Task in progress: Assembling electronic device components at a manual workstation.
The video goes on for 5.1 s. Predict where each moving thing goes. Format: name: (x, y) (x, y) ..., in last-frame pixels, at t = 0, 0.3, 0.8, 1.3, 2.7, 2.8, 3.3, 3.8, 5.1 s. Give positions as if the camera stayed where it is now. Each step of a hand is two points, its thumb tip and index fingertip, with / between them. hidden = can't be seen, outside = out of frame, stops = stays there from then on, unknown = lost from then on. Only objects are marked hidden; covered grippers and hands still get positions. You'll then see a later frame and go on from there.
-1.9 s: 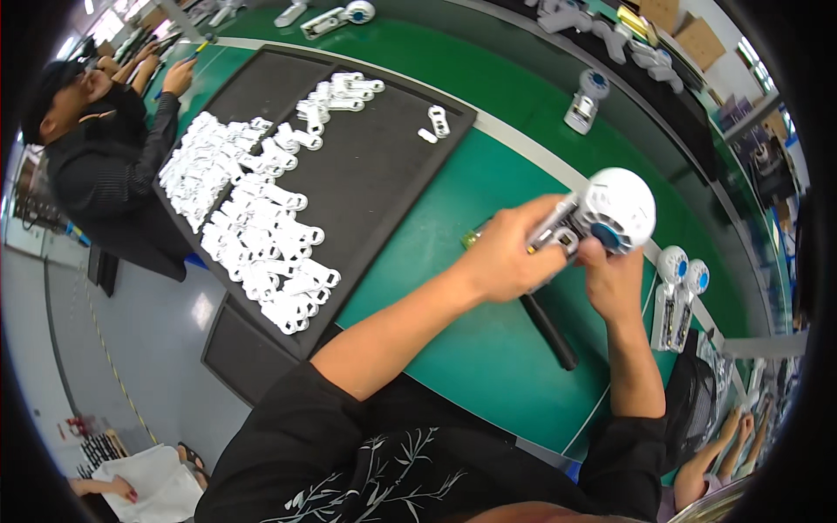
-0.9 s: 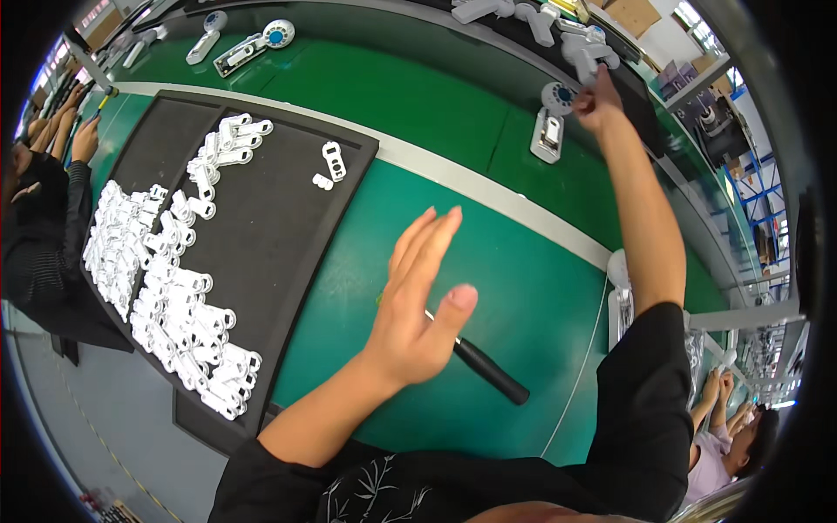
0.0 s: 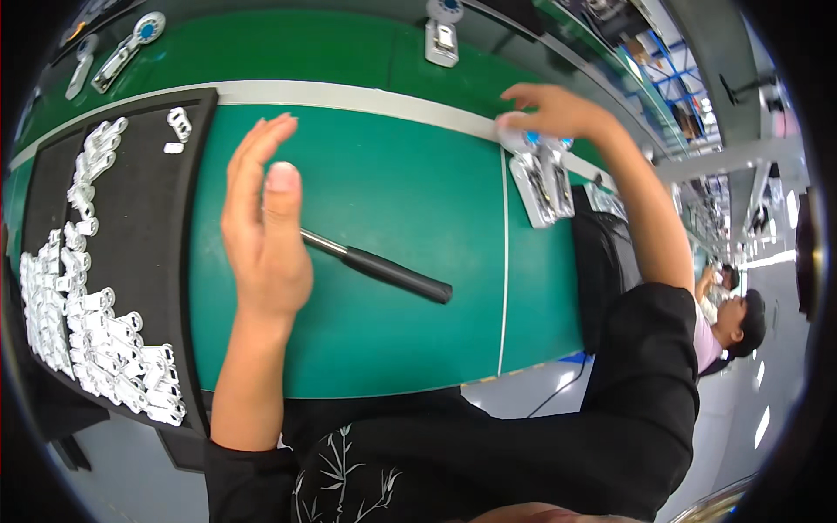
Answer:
white handheld fan with blue cap: (528, 173) (488, 142) (252, 75) (256, 89) (118, 166) (128, 166) (205, 124) (243, 136) (124, 181)
small white plastic cover plate: hidden hidden hidden hidden (141, 223) (239, 125) (308, 151) (310, 177) (275, 260)
left hand: (282, 167)/(295, 121) (362, 180)/(313, 126) (258, 124)/(258, 111) (254, 125)/(246, 123) (259, 128)/(239, 102) (274, 126)/(252, 99) (290, 205)/(284, 95) (323, 221)/(317, 118) (214, 265)/(243, 169)
right hand: (504, 121)/(512, 101) (476, 111)/(487, 67) (137, 46)/(155, 35) (309, 80)/(321, 61) (151, 229)/(142, 201) (262, 117)/(250, 107) (350, 135)/(310, 101) (339, 166)/(306, 130) (325, 267)/(317, 272)

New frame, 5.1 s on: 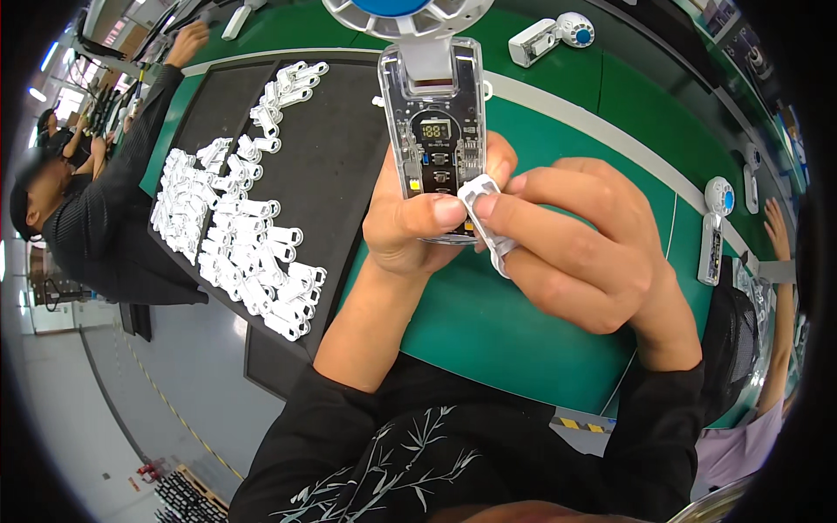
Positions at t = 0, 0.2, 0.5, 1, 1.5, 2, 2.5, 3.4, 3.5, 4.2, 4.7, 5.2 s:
white handheld fan with blue cap: (432, 98) (434, 99) (409, 91) (432, 83) (428, 82) (449, 89) (432, 75) (497, 94) (500, 99) (514, 100) (434, 84) (474, 124)
small white plastic cover plate: (488, 222) (490, 221) (503, 182) (504, 140) (530, 152) (522, 153) (457, 128) hidden hidden hidden (518, 120) (519, 123)
left hand: (443, 205)/(483, 137) (443, 201)/(484, 142) (444, 174)/(462, 120) (499, 168)/(437, 84) (502, 185)/(407, 74) (507, 184)/(428, 77) (486, 169)/(456, 95) (504, 171)/(465, 87) (500, 174)/(464, 90) (524, 163)/(488, 106) (500, 152)/(453, 106) (493, 167)/(462, 113)
right hand: (524, 244)/(526, 244) (525, 244)/(526, 246) (507, 224)/(528, 203) (519, 180)/(534, 120) (545, 164)/(543, 120) (530, 155)/(525, 112) (493, 172)/(506, 151) (504, 156)/(494, 123) (506, 155)/(492, 131) (522, 144)/(513, 128) (534, 128)/(520, 93) (520, 159)/(506, 147)

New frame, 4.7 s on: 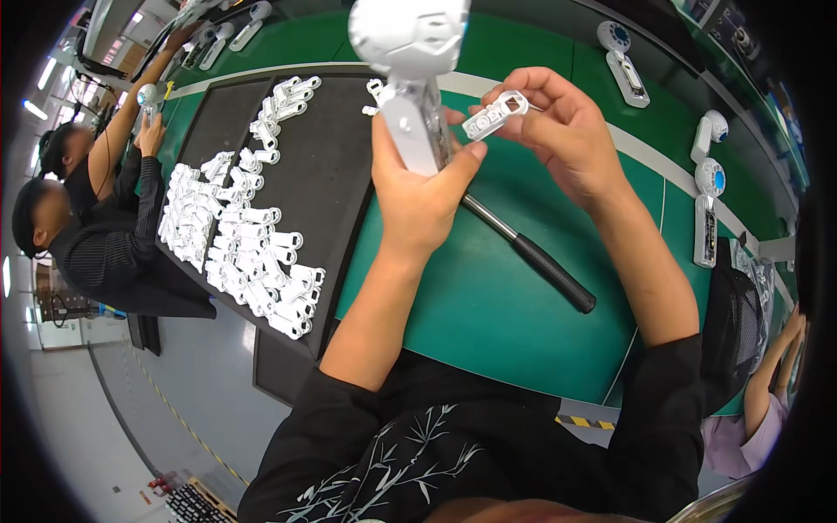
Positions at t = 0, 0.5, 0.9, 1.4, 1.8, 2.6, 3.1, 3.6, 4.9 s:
white handheld fan with blue cap: (413, 89) (452, 122) (457, 131) (399, 94) (434, 89) (387, 86) (401, 92) (414, 92) (399, 102)
black-handled mallet with yellow tip: (519, 242) (519, 242) (519, 242) (519, 242) (519, 242) (513, 230) (604, 210) (610, 199) (578, 193)
small white plastic cover plate: (494, 115) (494, 118) (494, 120) (494, 123) (492, 135) (409, 118) (423, 120) (430, 122) (410, 129)
left hand: (480, 147)/(433, 108) (473, 161)/(438, 112) (474, 169)/(444, 116) (473, 158)/(428, 103) (484, 165)/(446, 101) (437, 145)/(413, 88) (442, 158)/(422, 102) (449, 169)/(437, 110) (370, 113)/(418, 114)
right hand: (509, 121)/(495, 90) (496, 151)/(484, 141) (495, 154)/(490, 154) (496, 129)/(490, 89) (491, 143)/(500, 102) (487, 204)/(504, 195) (533, 162)/(535, 175) (476, 159)/(514, 191) (587, 194)/(559, 211)

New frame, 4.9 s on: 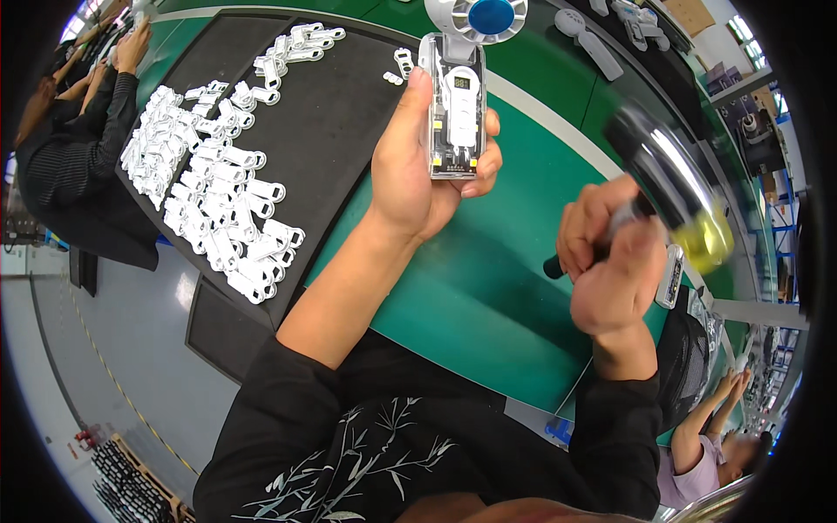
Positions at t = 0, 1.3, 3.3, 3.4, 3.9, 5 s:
white handheld fan with blue cap: (460, 76) (469, 80) (448, 73) (448, 74) (433, 81) (503, 119)
white handheld fan with blue cap: (670, 272) (670, 272) (670, 272) (670, 272) (678, 242) (649, 262)
black-handled mallet with yellow tip: (630, 216) (625, 205) (552, 240) (552, 240) (552, 240) (609, 147)
small white plastic cover plate: (462, 106) (468, 109) (456, 102) (455, 102) (452, 116) (505, 144)
left hand: (428, 76)/(473, 94) (457, 96)/(484, 100) (468, 106)/(473, 73) (464, 102)/(470, 76) (440, 83)/(469, 105) (500, 174)/(512, 134)
right hand: (648, 219)/(593, 225) (633, 214)/(588, 230) (606, 275)/(611, 265) (613, 279)/(618, 270) (663, 248)/(686, 247) (592, 146)/(595, 152)

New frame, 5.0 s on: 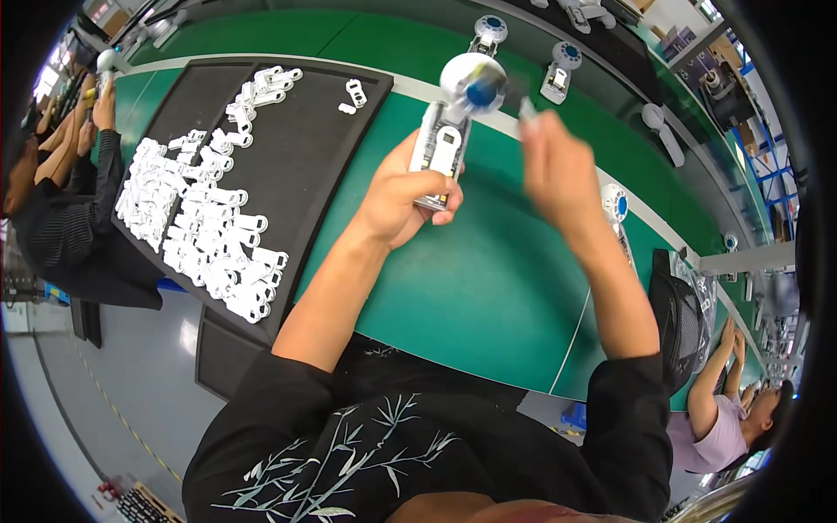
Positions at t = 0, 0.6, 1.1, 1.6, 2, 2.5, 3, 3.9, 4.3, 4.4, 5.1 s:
white handheld fan with blue cap: (452, 128) (431, 120) (397, 121) (396, 128) (436, 123) (427, 138) (440, 138) (577, 104) stops
white handheld fan with blue cap: (487, 39) (487, 39) (487, 39) (487, 39) (487, 39) (487, 39) (487, 39) (610, 121) (621, 118) (586, 102) (415, 71)
black-handled mallet with yellow tip: (536, 133) (503, 185) (552, 160) (487, 195) (544, 234) stops
small white plastic cover plate: (445, 152) (447, 167) (415, 146) (408, 164) (446, 156) (448, 163) (443, 166) hidden hidden hidden hidden
left hand: (443, 179)/(450, 141) (453, 197)/(460, 141) (425, 143)/(435, 121) (393, 143)/(433, 135) (434, 161)/(456, 136) (437, 170)/(460, 140) (435, 169)/(457, 138) (370, 139)/(395, 129) (384, 122)/(411, 113) (404, 136)/(418, 116) (471, 117)/(443, 84)
right hand: (523, 136)/(530, 141) (517, 190)/(511, 206) (530, 179)/(537, 199) (473, 207)/(472, 206) (432, 190)/(440, 197) (436, 197)/(454, 201) (432, 202)/(448, 204) (574, 111)/(601, 109) (609, 102)/(609, 118) (572, 97)/(578, 120) (281, 98)/(281, 88)

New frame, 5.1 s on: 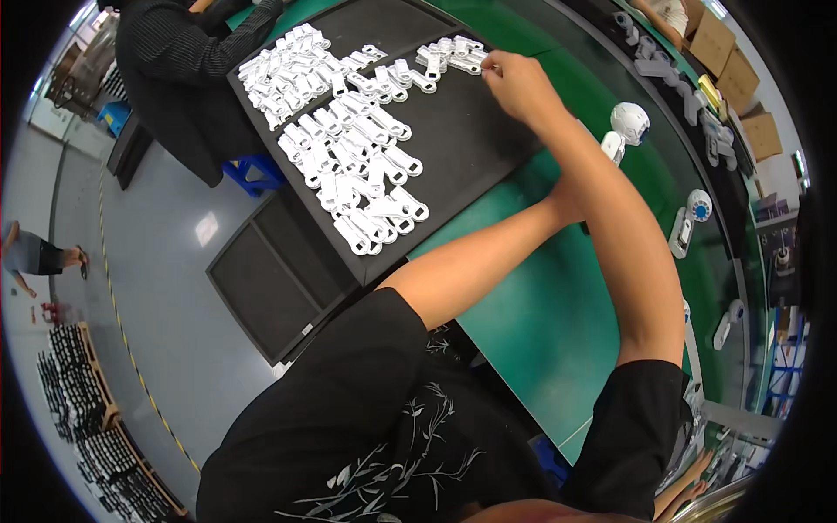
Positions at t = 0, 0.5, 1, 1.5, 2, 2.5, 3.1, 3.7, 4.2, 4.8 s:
white handheld fan with blue cap: (619, 139) (615, 140) (652, 157) (683, 222) (687, 237) (668, 194) (676, 191) (677, 202) (666, 196) (663, 199)
black-handled mallet with yellow tip: (647, 313) (647, 313) (647, 313) (647, 313) (645, 279) (641, 253) (693, 299) (700, 367) (644, 267) (704, 325)
small white plastic cover plate: hidden (481, 79) (666, 232) (652, 259) (653, 249) (641, 193) (649, 209) (654, 214) (651, 201) (647, 202)
left hand: (627, 196)/(622, 158) (610, 167)/(617, 168) (636, 224)/(637, 171) (628, 265)/(648, 197) (636, 265)/(656, 213) (640, 223)/(646, 189) (643, 241)/(653, 210) (648, 254)/(660, 220) (631, 165)/(655, 200) (651, 194)/(651, 206)
right hand: (495, 78)/(496, 70) (485, 84)/(494, 79) (677, 238)/(679, 224) (654, 262)/(675, 247) (659, 257)/(668, 251) (639, 250)/(640, 256) (693, 301)/(667, 314) (689, 311)/(655, 320) (663, 285)/(640, 303) (716, 333)/(678, 325)

